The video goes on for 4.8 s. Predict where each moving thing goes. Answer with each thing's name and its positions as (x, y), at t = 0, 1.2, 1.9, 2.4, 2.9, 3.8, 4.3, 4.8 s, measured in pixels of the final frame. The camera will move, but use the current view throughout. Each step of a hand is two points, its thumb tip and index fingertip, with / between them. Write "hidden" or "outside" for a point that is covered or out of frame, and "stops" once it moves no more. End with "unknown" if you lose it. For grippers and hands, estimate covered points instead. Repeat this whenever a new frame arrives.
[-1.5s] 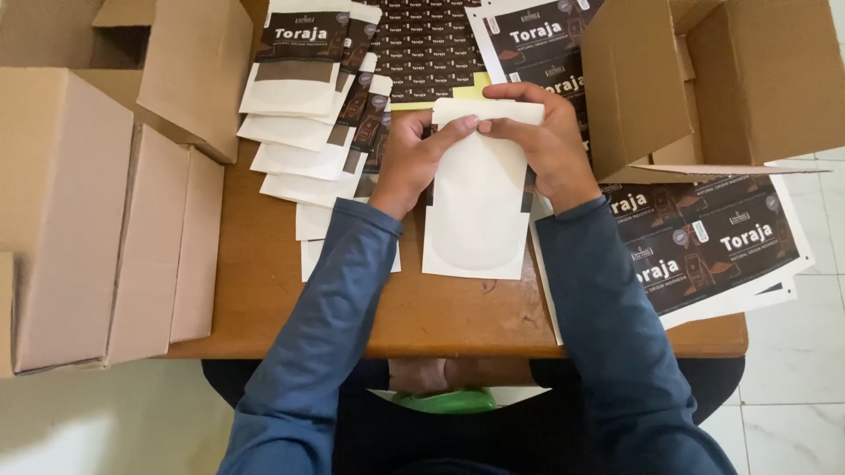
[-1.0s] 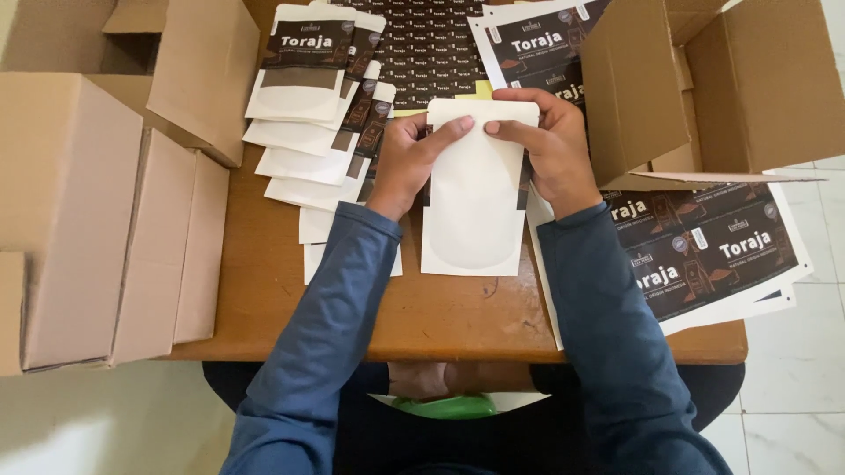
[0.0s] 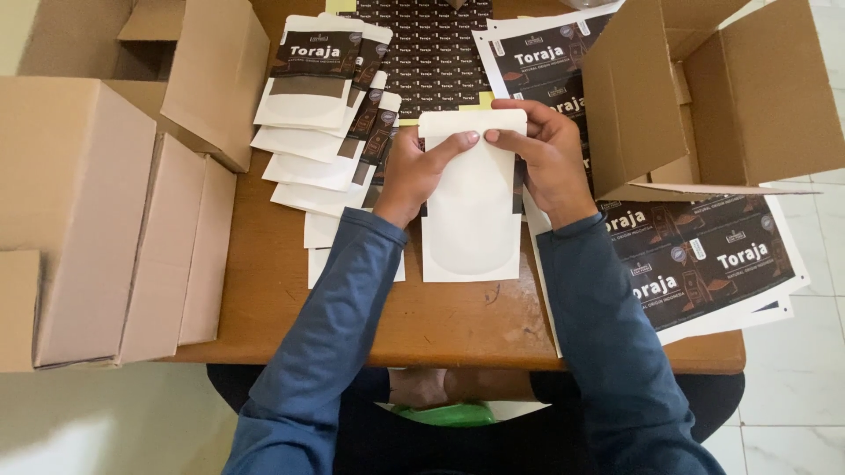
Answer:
left hand: (480, 131)/(467, 127) (485, 128)/(468, 131) (472, 131)/(465, 122) (469, 132)/(461, 125) (470, 131)/(462, 127) (485, 126)/(463, 132) (477, 120)/(467, 136) (461, 111)/(451, 158)
right hand: (482, 141)/(494, 105) (488, 134)/(501, 102) (504, 126)/(513, 100) (507, 122)/(512, 102) (505, 122)/(513, 102) (482, 124)/(490, 129) stops

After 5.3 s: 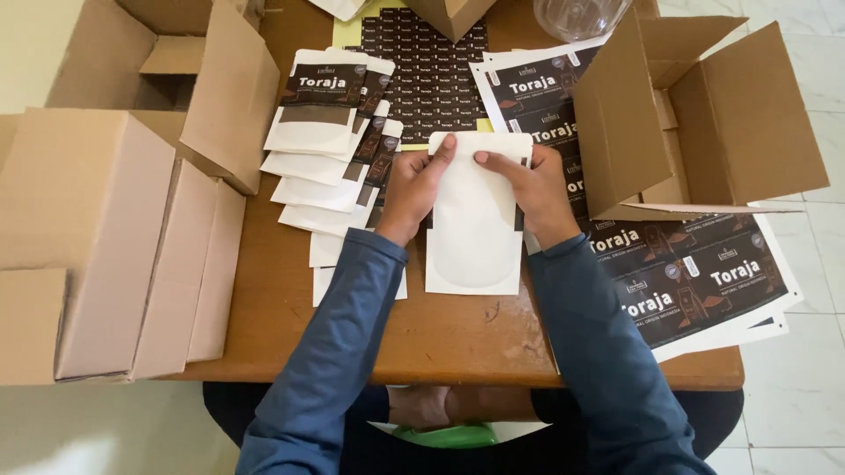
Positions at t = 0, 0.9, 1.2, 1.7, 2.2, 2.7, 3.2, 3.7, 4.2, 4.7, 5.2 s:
white pouch with dark Toraja label: (475, 212) (477, 202) (462, 196) (460, 185) (485, 194) (480, 182) (475, 194) (472, 200) (475, 199) (476, 194) (476, 190)
left hand: (451, 140)/(439, 184) (456, 141)/(454, 146) (431, 130)/(435, 134) (420, 127)/(428, 137) (506, 186)/(475, 102) (461, 134)/(469, 141) (471, 143)/(461, 139) (478, 148)/(467, 165) (478, 140)/(470, 155) (470, 134)/(469, 143) (445, 134)/(420, 182)
right hand: (473, 158)/(484, 156) (481, 144)/(494, 147) (490, 148)/(499, 149) (519, 135)/(519, 149) (498, 155)/(486, 141) (507, 125)/(507, 141) (484, 140)/(495, 148) (471, 150)/(485, 153) (480, 149)/(492, 149) (490, 136)/(496, 143) (514, 132)/(503, 133)

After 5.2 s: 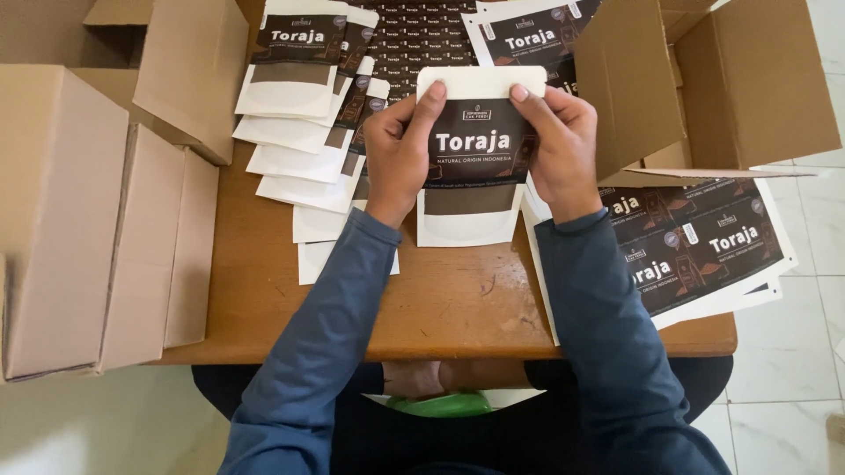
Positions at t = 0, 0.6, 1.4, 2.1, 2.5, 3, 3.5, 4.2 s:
white pouch with dark Toraja label: (473, 156) (471, 192) (471, 188) (469, 175) (472, 172) (467, 165) (438, 137) (446, 101)
left hand: (439, 91)/(411, 148) (474, 111)/(469, 114) (433, 82)/(408, 145) (474, 106)/(466, 101) (483, 110)/(475, 116) (471, 96)/(462, 117) (393, 72)/(405, 86) (394, 56)/(423, 98)
right hand: (515, 89)/(503, 91) (474, 116)/(479, 126) (507, 91)/(501, 120) (472, 99)/(479, 112) (479, 104)/(486, 116) (482, 115)/(493, 127) (454, 134)/(446, 125) (469, 111)/(470, 104)

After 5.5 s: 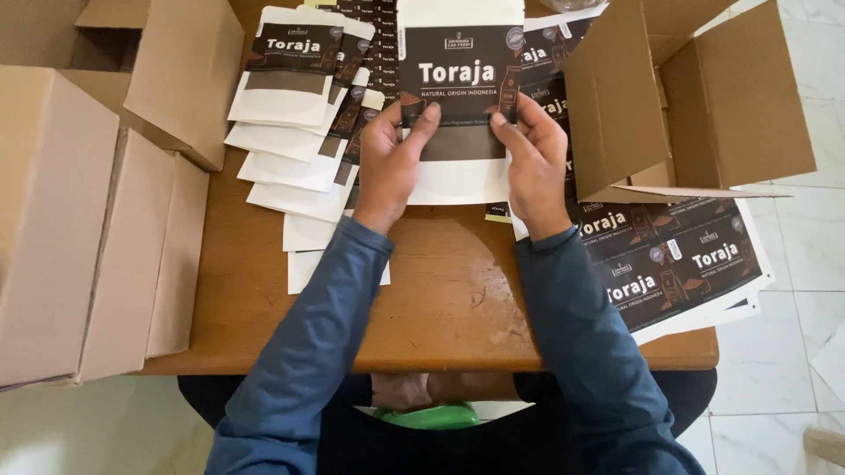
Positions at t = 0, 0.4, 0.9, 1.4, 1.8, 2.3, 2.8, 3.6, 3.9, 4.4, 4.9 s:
white pouch with dark Toraja label: (459, 100) (465, 93) (468, 105) (472, 100) (461, 124) (454, 133) (470, 159) (481, 147) (456, 128) (474, 116) (459, 99)
left hand: (444, 101)/(446, 107) (416, 99)/(433, 90) (456, 118)/(444, 97) (423, 110)/(426, 78) (445, 111)/(444, 98) (421, 97)/(420, 93) (429, 110)/(445, 116) (468, 131)/(420, 112) (438, 107)/(415, 148) (469, 133)/(458, 132) (444, 112)/(449, 111)
right hand: (490, 112)/(490, 87) (518, 108)/(514, 85) (487, 114)/(486, 100) (524, 101)/(505, 93) (486, 115)/(476, 120) (500, 117)/(506, 110) (503, 107)/(497, 97) (544, 95)/(525, 91) (466, 125)/(468, 117) (508, 106)/(496, 112) (489, 113)/(477, 115)

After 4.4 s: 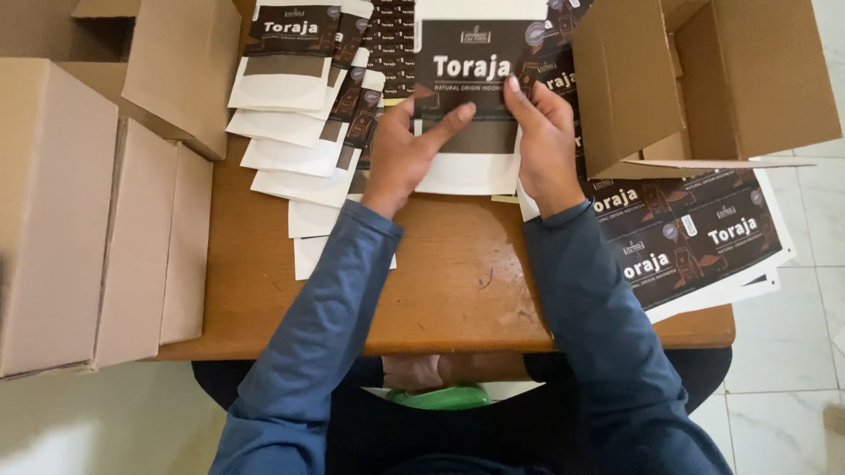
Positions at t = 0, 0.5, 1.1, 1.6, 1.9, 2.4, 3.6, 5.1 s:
white pouch with dark Toraja label: (474, 92) (458, 75) (476, 64) (466, 58) (467, 50) (459, 40) (467, 35) (814, 24)
left hand: (469, 110)/(458, 111) (442, 89)/(448, 88) (460, 100)/(462, 102) (416, 81)/(417, 129) (466, 106)/(456, 95) (435, 87)/(413, 133) (441, 151)/(440, 115) (653, 167)/(702, 68)
right hand: (510, 80)/(497, 87) (490, 89)/(478, 91) (524, 72)/(507, 65) (512, 82)/(495, 100) (509, 82)/(499, 92) (489, 96)/(486, 119) (534, 102)/(510, 103) outside

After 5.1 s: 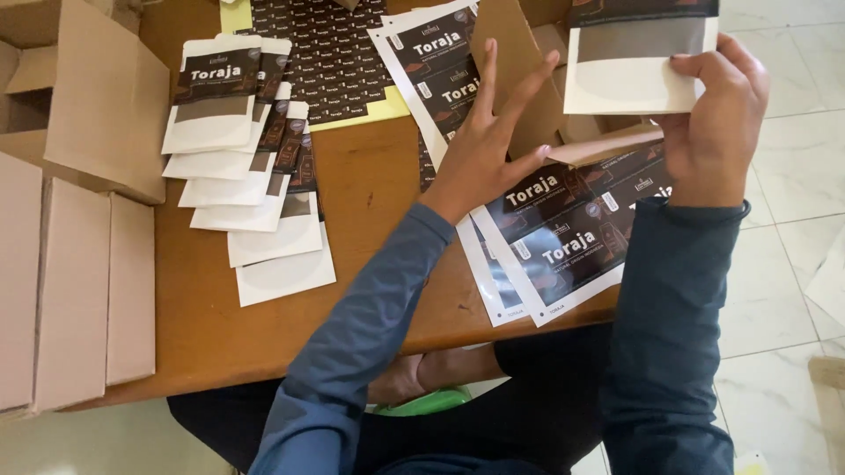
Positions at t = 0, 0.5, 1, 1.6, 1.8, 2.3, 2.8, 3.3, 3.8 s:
white pouch with dark Toraja label: (643, 7) (554, 70) (525, 82) (531, 130) stops
white pouch with dark Toraja label: (214, 92) (214, 92) (214, 92) (214, 92) (214, 92) (222, 90) (245, 61) (337, 75) (390, 129)
left hand: (544, 151)/(545, 59) (533, 145)/(508, 109) (515, 139)/(494, 62) (217, 131)/(208, 122) (195, 144)/(168, 125) (236, 146)/(190, 119) (183, 129)/(154, 102) (234, 149)/(238, 118) (328, 103)/(335, 93)
right hand: (681, 66)/(704, 35) (599, 97)/(609, 62) (538, 119)/(537, 112) (366, 112)/(348, 99) (307, 147)/(291, 123) (249, 128)/(263, 124) (272, 91)/(286, 105) (350, 128)/(353, 108) (421, 170)/(410, 146)

